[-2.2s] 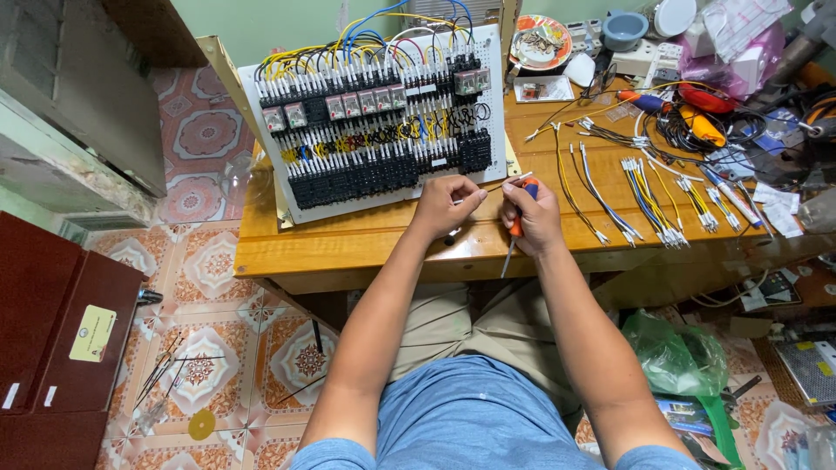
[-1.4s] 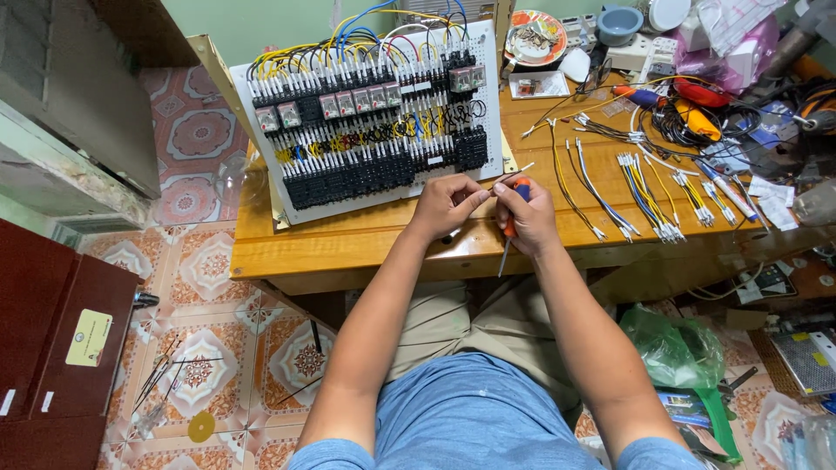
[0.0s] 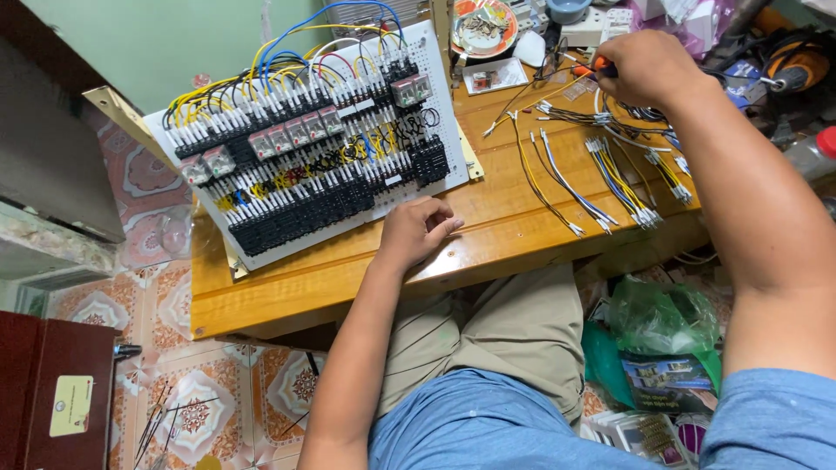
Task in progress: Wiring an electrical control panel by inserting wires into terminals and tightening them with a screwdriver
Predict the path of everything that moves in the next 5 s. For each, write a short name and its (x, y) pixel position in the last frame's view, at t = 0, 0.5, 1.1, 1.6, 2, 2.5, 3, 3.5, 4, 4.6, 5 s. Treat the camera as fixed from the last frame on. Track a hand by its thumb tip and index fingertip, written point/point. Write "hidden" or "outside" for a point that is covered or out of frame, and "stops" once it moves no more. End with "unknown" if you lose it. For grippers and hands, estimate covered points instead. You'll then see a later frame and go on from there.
orange and blue screwdriver: (600, 63) (578, 84) (574, 83) (552, 136) (552, 211) (449, 167) (358, 146) (333, 155) (317, 150) (324, 149) (328, 149)
left hand: (459, 223)/(450, 221) (458, 224)/(448, 221) (456, 223)/(450, 215) (452, 211)/(445, 210) (358, 189)/(356, 179) (332, 180)/(332, 169) (354, 169)/(356, 159) (354, 173)/(354, 176) (336, 170)/(337, 177) (342, 168)/(339, 158) (348, 181)/(341, 177)
right hand: (603, 78)/(605, 68) (580, 111)/(584, 108) (572, 115)/(573, 104) (558, 154)/(544, 137) (555, 221)/(529, 197) (444, 186)/(446, 157) (360, 160)/(360, 147) (348, 172)/(342, 170) (327, 156)/(310, 153) (355, 180)/(351, 182) (346, 166)/(339, 161)

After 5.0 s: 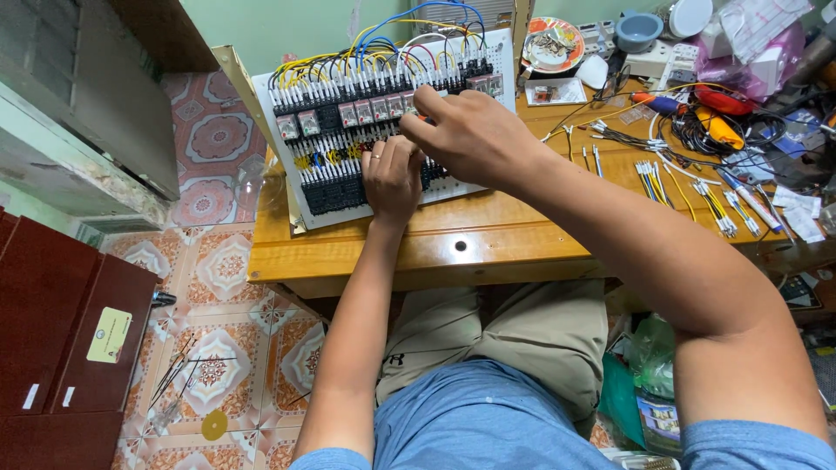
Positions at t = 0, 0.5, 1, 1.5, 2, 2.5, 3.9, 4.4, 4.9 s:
orange and blue screwdriver: (415, 117) hidden hidden hidden (418, 136) (444, 158) (429, 183) (434, 172) (435, 168)
left hand: (422, 152)/(414, 150) (421, 153)/(418, 139) (414, 146)/(423, 137) (416, 151)/(412, 126) (407, 149)/(407, 126) (411, 147)/(419, 126) (421, 145)/(424, 126) (412, 135)/(418, 125) (399, 136)/(403, 131)
right hand: (427, 136)/(424, 129) (428, 132)/(422, 110) (413, 127)/(426, 104) (420, 126)/(418, 104) (424, 131)/(431, 123) (447, 160)/(454, 149) (429, 198)/(428, 192) (434, 198)/(446, 204) (443, 187)/(431, 173)

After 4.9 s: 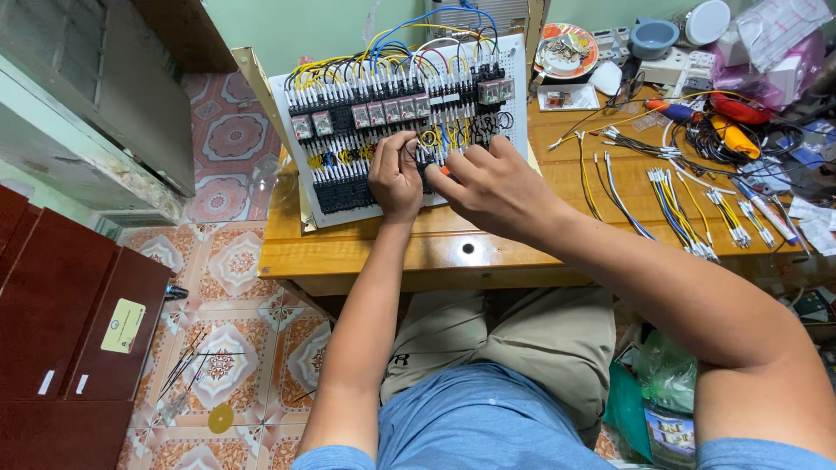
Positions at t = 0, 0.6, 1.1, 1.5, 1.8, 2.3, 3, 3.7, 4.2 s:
orange and blue screwdriver: (445, 170) (446, 169) (447, 169) hidden hidden hidden (536, 187) (530, 197) (505, 211)
short black wire with white ends: (414, 151) (410, 161) (410, 161) (413, 165) (412, 163) (413, 163) (455, 161) (489, 197) (461, 218)
left hand: (411, 138)/(415, 133) (404, 145)/(413, 155) (403, 145)/(411, 156) (405, 146)/(412, 155) (406, 146)/(412, 157) (408, 146)/(414, 155) (454, 164)/(452, 157) (476, 202)/(477, 196) (446, 213)/(447, 215)
right hand: (453, 188)/(441, 175) (438, 187)/(437, 171) (448, 185)/(436, 171) (438, 184)/(447, 173) (442, 180)/(447, 180) (437, 180)/(457, 183) (508, 192)/(508, 183) (503, 205)/(504, 209) (475, 229)/(479, 224)

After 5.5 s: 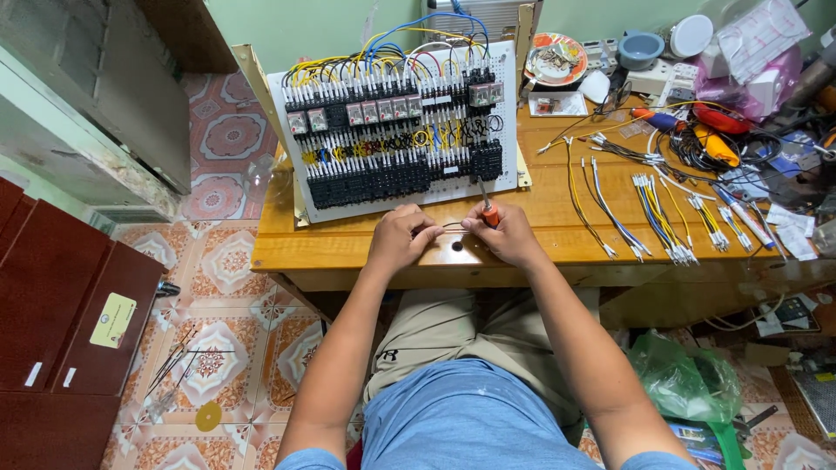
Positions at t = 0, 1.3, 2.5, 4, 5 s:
orange and blue screwdriver: (490, 214) (481, 221) (485, 214) (488, 212) (546, 246)
short black wire with white ends: (452, 225) (447, 230) (446, 220) (456, 213) (497, 228)
left hand: (440, 229)/(434, 229) (440, 232)/(433, 230) (431, 221)/(421, 222) (447, 216)/(442, 216) (468, 228)/(461, 197)
right hand: (465, 222)/(468, 222) (457, 231)/(460, 231) (462, 219)/(466, 218) (465, 215)/(469, 211) (542, 253)/(537, 246)

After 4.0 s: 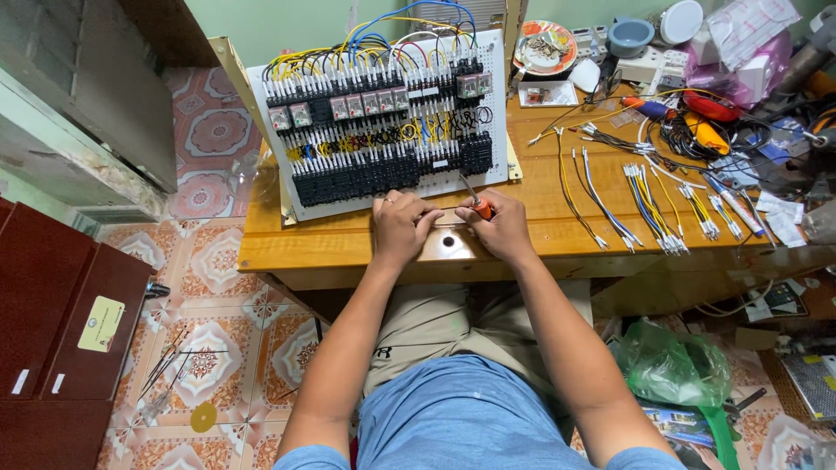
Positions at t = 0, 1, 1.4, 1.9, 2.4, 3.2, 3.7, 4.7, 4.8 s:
orange and blue screwdriver: (481, 206) (540, 240) (731, 240) (723, 224) (726, 223) (671, 237) (589, 264) (611, 310) (608, 301)
short black wire with white ends: (448, 209) (491, 223) (699, 220) (702, 207) (698, 204) (609, 202) (528, 242) (547, 324) (543, 309)
left hand: (439, 212)/(434, 212) (461, 224)/(453, 192) (455, 225)/(449, 205) (457, 222)/(452, 210) (457, 220)/(453, 210) (518, 221)/(518, 202) (504, 200)/(510, 203) (537, 267)/(540, 288) (525, 256)/(531, 271)
right hand: (458, 210)/(461, 206) (536, 247)/(531, 240) (703, 236)/(712, 235) (701, 225)/(710, 225) (702, 221)/(710, 217) (624, 235)/(626, 218) (552, 277)/(546, 263) (573, 338)/(564, 335) (570, 323)/(561, 323)

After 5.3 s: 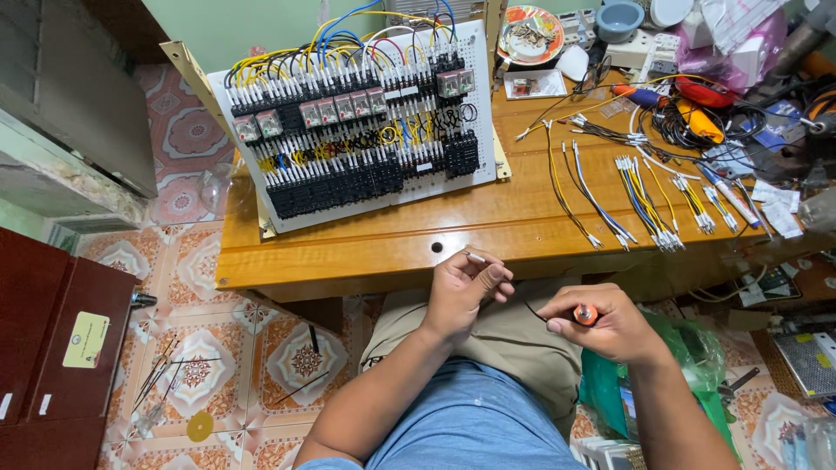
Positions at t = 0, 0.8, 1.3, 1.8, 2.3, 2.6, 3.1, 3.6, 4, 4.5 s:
orange and blue screwdriver: (585, 313) (582, 310) (585, 308) (611, 292) (723, 253) (736, 223) (719, 216) (708, 219) (707, 214) (681, 196)
short black wire with white ends: (525, 303) (524, 301) (525, 292) (543, 252) (657, 212) (695, 201) (689, 198) (683, 198) (683, 196) hidden
left hand: (502, 264)/(501, 264) (505, 269)/(509, 280) (502, 264)/(506, 274) (486, 250)/(479, 231) (439, 212)/(437, 208) stops
right hand: (547, 322)/(538, 320) (543, 317)/(535, 316) (549, 313)/(542, 311) (572, 299)/(568, 289) (677, 245)/(681, 235) (702, 220)/(706, 219) (694, 217)/(702, 222) (681, 224)/(689, 217) (692, 222)/(694, 219) (670, 205)/(678, 207)

